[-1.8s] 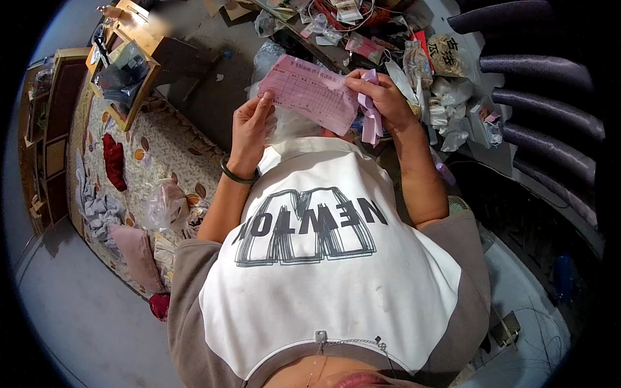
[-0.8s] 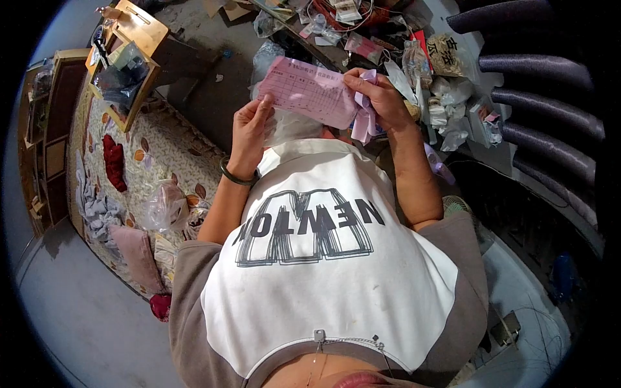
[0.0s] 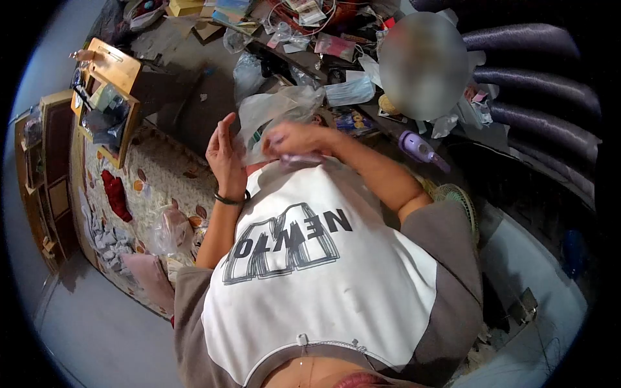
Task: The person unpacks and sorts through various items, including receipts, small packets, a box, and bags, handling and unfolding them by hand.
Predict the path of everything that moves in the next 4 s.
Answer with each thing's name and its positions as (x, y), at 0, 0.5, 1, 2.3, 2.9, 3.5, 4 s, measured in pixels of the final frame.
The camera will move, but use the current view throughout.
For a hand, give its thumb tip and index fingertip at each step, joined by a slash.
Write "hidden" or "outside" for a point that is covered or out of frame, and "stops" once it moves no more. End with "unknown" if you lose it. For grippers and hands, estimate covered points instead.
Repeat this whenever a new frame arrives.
pink paper receipt: (299, 158) (267, 128) (274, 118) (266, 99) stops
crumpled lilac paper slips: (289, 153) (266, 124) (274, 114) hidden hidden hidden hidden
small metal tool: hidden hidden hidden (353, 68) (326, 27) (300, 12) (300, 12)
left hand: (224, 125)/(236, 117) (234, 127)/(247, 122) (232, 103)/(242, 100) (243, 94)/(251, 98) (237, 94)/(241, 97) (259, 96)/(260, 94) (287, 86)/(290, 85)
right hand: (268, 152)/(269, 154) (257, 118)/(262, 116) (266, 120)/(274, 113) (343, 57)/(347, 59) (336, 20)/(334, 23) (335, 51)/(341, 41) (344, 56)/(346, 45)

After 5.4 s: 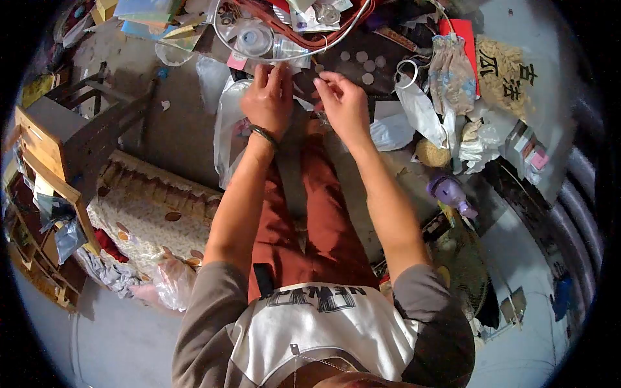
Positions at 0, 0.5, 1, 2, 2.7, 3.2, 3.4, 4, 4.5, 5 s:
small white and blue sachet: (294, 51) (324, 59) (358, 97) (361, 107) (356, 108) (349, 106) (366, 121) (346, 108) (341, 104) (337, 103)
left hand: (286, 75)/(284, 68) (289, 88)/(287, 75) (322, 100)/(339, 97) (343, 109)/(344, 113) (331, 114)/(317, 90) (341, 118)/(342, 106) (339, 138)/(342, 105) (343, 125)/(337, 112) (339, 122)/(335, 112) (328, 117)/(326, 114)
right hand: (318, 82)/(321, 81) (339, 65)/(344, 65) (369, 116)/(372, 113) (372, 122)/(369, 108) (376, 112)/(375, 104) (365, 112)/(365, 106) (380, 116)/(375, 117) (376, 95)/(360, 94) (357, 108)/(355, 110) (351, 106)/(352, 106)

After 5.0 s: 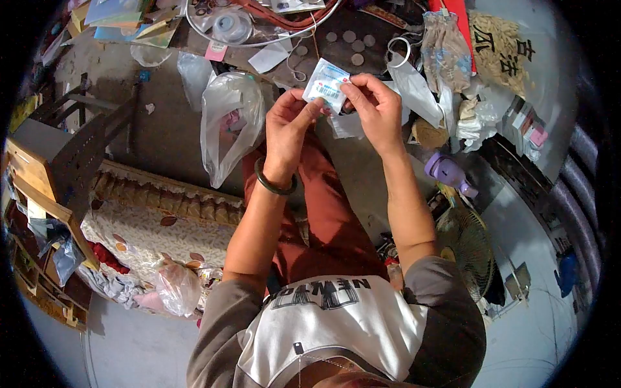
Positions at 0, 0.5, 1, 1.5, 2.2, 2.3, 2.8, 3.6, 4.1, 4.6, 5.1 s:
small white and blue sachet: (327, 85) (304, 54) outside hidden hidden hidden hidden hidden hidden hidden hidden
white paper slip: (268, 57) (268, 57) (268, 57) (268, 57) (289, 46) (278, 63) (230, 133) hidden hidden hidden hidden
small pink and white tag: (216, 49) (216, 49) (216, 49) (216, 49) (216, 49) (216, 49) (216, 49) (216, 49) (218, 40) (230, 126) (237, 119)
small clear plastic bottle: (231, 27) (231, 27) (231, 27) (231, 27) (231, 27) (231, 27) (231, 27) (231, 27) (261, 42) stops
left hand: (319, 102)/(317, 99) (274, 88)/(282, 91) (266, 89)/(274, 94) (266, 74)/(252, 77) (252, 109)/(251, 117) (244, 124)/(245, 132) (220, 135)/(226, 138) (205, 78)/(197, 79) (212, 54)/(217, 61) (227, 132)/(233, 136) (224, 118)/(229, 117)
right hand: (343, 88)/(343, 88) (325, 57)/(329, 52) outside outside (283, 50)/(291, 48) (280, 65)/(282, 61) (231, 136)/(230, 134) (225, 66)/(241, 53) (245, 57)/(273, 55) (269, 92)/(287, 68) (364, 58)/(377, 44)

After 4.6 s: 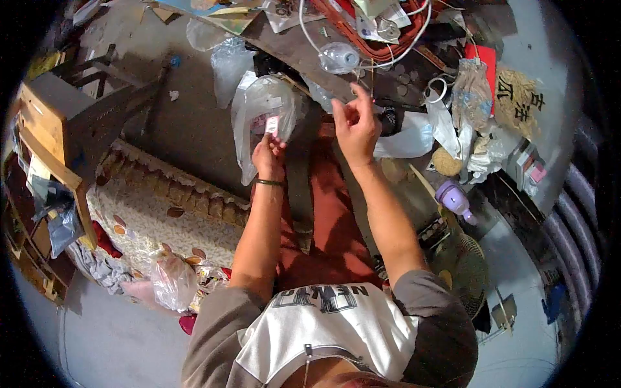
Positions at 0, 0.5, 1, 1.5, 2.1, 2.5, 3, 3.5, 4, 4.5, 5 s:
handful of silver coins: (404, 77) (404, 77) (404, 77) (410, 83) (406, 81) (400, 105) (377, 111) (370, 112) (363, 109) (352, 117) (344, 117)
left hand: (267, 132)/(272, 137) (266, 119)/(270, 119) (374, 113)/(372, 114) (401, 87)/(403, 71) (410, 88)/(407, 80) (392, 104)/(394, 106) (371, 92)/(379, 102) (363, 93)/(373, 103) (357, 95)/(370, 100) (346, 103)/(355, 107) (338, 103)/(346, 107)
right hand: (333, 103)/(353, 87) (412, 91)/(424, 82) (410, 91)/(420, 80) (424, 88)/(427, 78) (409, 98)/(411, 88) (406, 104)/(414, 99) (399, 85)/(411, 81) (399, 74)/(408, 69) (388, 80)/(395, 75) (386, 68)/(392, 66) (364, 77)/(368, 72)

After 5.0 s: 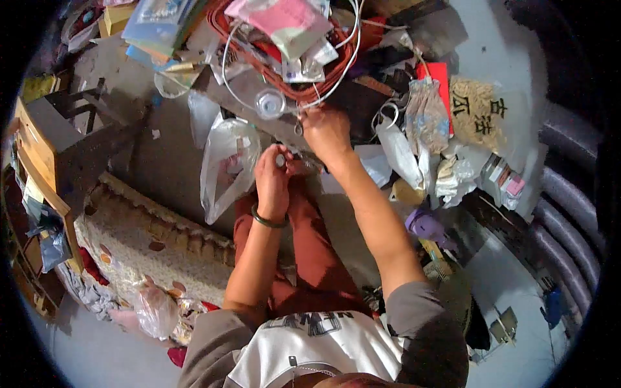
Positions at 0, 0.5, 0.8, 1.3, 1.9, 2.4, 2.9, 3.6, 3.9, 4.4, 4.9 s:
handful of silver coins: (280, 160) (277, 159) (292, 157) (299, 172) outside outside hidden hidden hidden hidden hidden
dark bottle with copper cap: (380, 59) (380, 59) (380, 59) (380, 59) (380, 59) (380, 59) (380, 59) (380, 59) (371, 67) (405, 92) (353, 156)
left hand: (275, 147)/(283, 149) (270, 146)/(281, 148) (284, 142)/(301, 143) (283, 163)/(296, 160) (209, 203)/(218, 189) (201, 198)/(204, 195) (233, 197)/(239, 196) (312, 208)/(315, 210) (323, 211)/(324, 213) (333, 209)/(330, 203) (352, 162)/(344, 137)
right hand: (304, 117)/(309, 111) (307, 121)/(311, 119) (321, 158)/(328, 155) (317, 158)/(303, 156) outside outside outside (387, 89)/(389, 79) (386, 63)/(382, 51) (408, 108)/(406, 94) (385, 105)/(390, 83)

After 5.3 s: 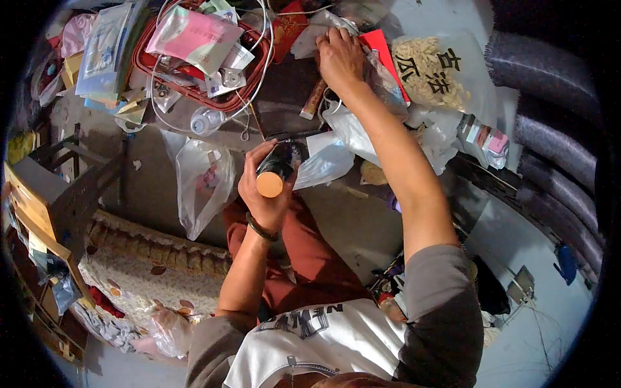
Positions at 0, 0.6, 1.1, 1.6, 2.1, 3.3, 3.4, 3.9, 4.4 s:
dark bottle with copper cap: (275, 172) (281, 138) (299, 85) (313, 81) (313, 81) (313, 81) (313, 81) (313, 81) hidden
white tissue sheet: (311, 41) (326, 71) (356, 89) (353, 108) (340, 130) (321, 117) stops
red envelope with gold print: (287, 29) (287, 29) (287, 29) (287, 29) (287, 29) (290, 46) (290, 44) (368, 46) (307, 97)
left hand: (293, 163)/(274, 145) (299, 133)/(278, 116) (312, 93)/(289, 74) (304, 96)/(278, 79) (329, 143)/(307, 126) (321, 155)/(310, 133) (319, 157)/(311, 138) (238, 147)/(232, 129) (234, 87)/(224, 31)
right hand: (321, 49)/(322, 37) (343, 45)/(332, 40) (382, 68)/(369, 64) (379, 93)/(378, 83) (343, 112)/(329, 113) (303, 56)/(303, 32) (303, 56)/(305, 32) (390, 51)/(387, 45) (363, 133)/(348, 112)

